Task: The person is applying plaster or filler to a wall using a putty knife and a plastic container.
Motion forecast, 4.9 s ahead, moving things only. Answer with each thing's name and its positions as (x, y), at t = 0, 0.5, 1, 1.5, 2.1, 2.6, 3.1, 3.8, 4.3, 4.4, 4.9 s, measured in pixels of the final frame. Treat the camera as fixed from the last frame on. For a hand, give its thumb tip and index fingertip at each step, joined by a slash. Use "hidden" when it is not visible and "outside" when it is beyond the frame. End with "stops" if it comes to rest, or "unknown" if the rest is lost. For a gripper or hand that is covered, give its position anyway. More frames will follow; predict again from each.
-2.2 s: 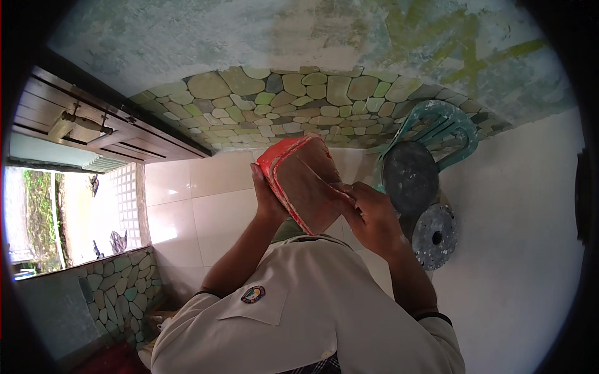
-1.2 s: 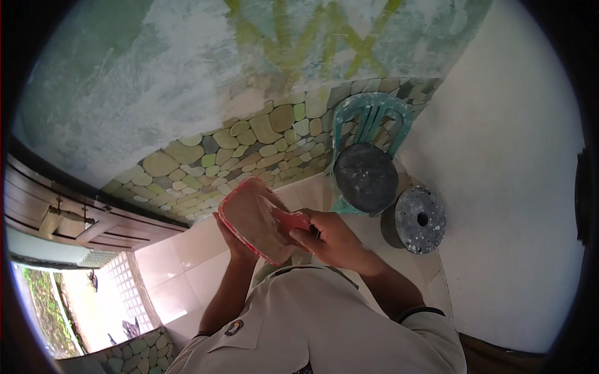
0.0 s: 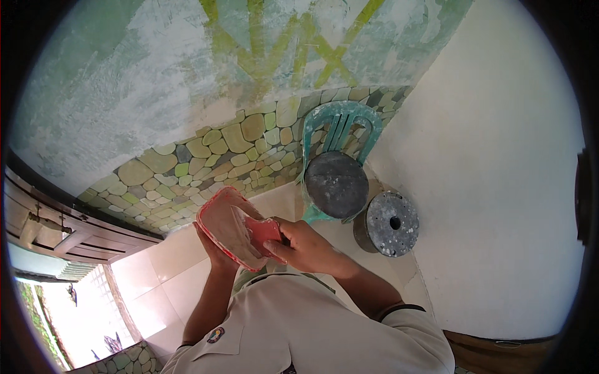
red plastic plaster container: (232, 228) (233, 225) (228, 230) (221, 224) (218, 223) (195, 211) (140, 194) (124, 206) (119, 211) (121, 210) (123, 206)
red putty knife: (259, 232) (262, 233) (257, 241) (264, 232) (269, 203) (253, 184) (207, 169) (235, 146) (181, 91) (196, 102) (221, 98)
left hand: (193, 222)/(219, 198) (196, 217)/(219, 196) (182, 227)/(213, 196) (183, 225)/(206, 199) (197, 212)/(216, 196) (170, 200)/(193, 188) (125, 191)/(148, 180) (112, 197)/(135, 191) (109, 203)/(131, 196) (111, 201)/(133, 196) (110, 198)/(133, 187)
right hand: (268, 243)/(264, 230) (275, 243)/(263, 230) (268, 252)/(259, 239) (273, 240)/(267, 232) (282, 207)/(275, 196) (265, 193)/(263, 181) (211, 180)/(216, 169) (230, 144)/(242, 141) (177, 98)/(185, 85) (193, 112)/(199, 100) (219, 108)/(222, 100)

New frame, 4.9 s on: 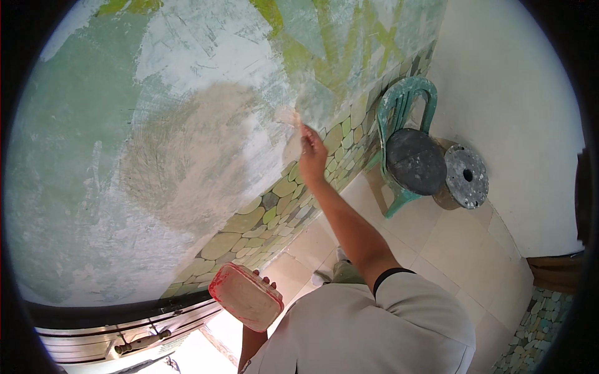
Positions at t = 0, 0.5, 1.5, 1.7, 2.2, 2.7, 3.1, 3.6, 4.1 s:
red plastic plaster container: (246, 297) (251, 293) (250, 293) (250, 293) (255, 294) (254, 295) (252, 294) (239, 299) (232, 297)
red putty knife: (300, 126) (298, 113) (279, 149) (280, 150) (259, 158) (273, 144) (269, 134) (291, 134) (260, 149)
right hand: (304, 138)/(302, 127) (303, 125)/(300, 109) (287, 157)/(283, 145) (292, 159)/(286, 146) (270, 172)/(265, 155) (280, 154)/(275, 141) (267, 158)/(268, 135) (289, 149)/(286, 134) (265, 157)/(261, 142)

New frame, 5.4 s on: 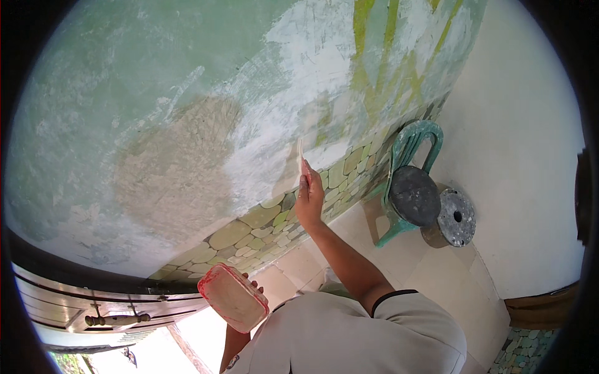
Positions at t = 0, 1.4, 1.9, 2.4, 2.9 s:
red plastic plaster container: (233, 297) (227, 311) (230, 308) (225, 307) (225, 310)
red putty knife: (303, 164) (318, 168) (315, 172) (284, 209) (296, 197)
left hand: (215, 293)/(241, 276) (211, 303)/(236, 291) (207, 306)/(230, 284) (208, 304)/(230, 284) (209, 310)/(227, 290)
right hand: (300, 178)/(300, 162) (315, 176)/(316, 167) (313, 183)/(315, 172) (290, 212)/(286, 202) (305, 198)/(300, 188)

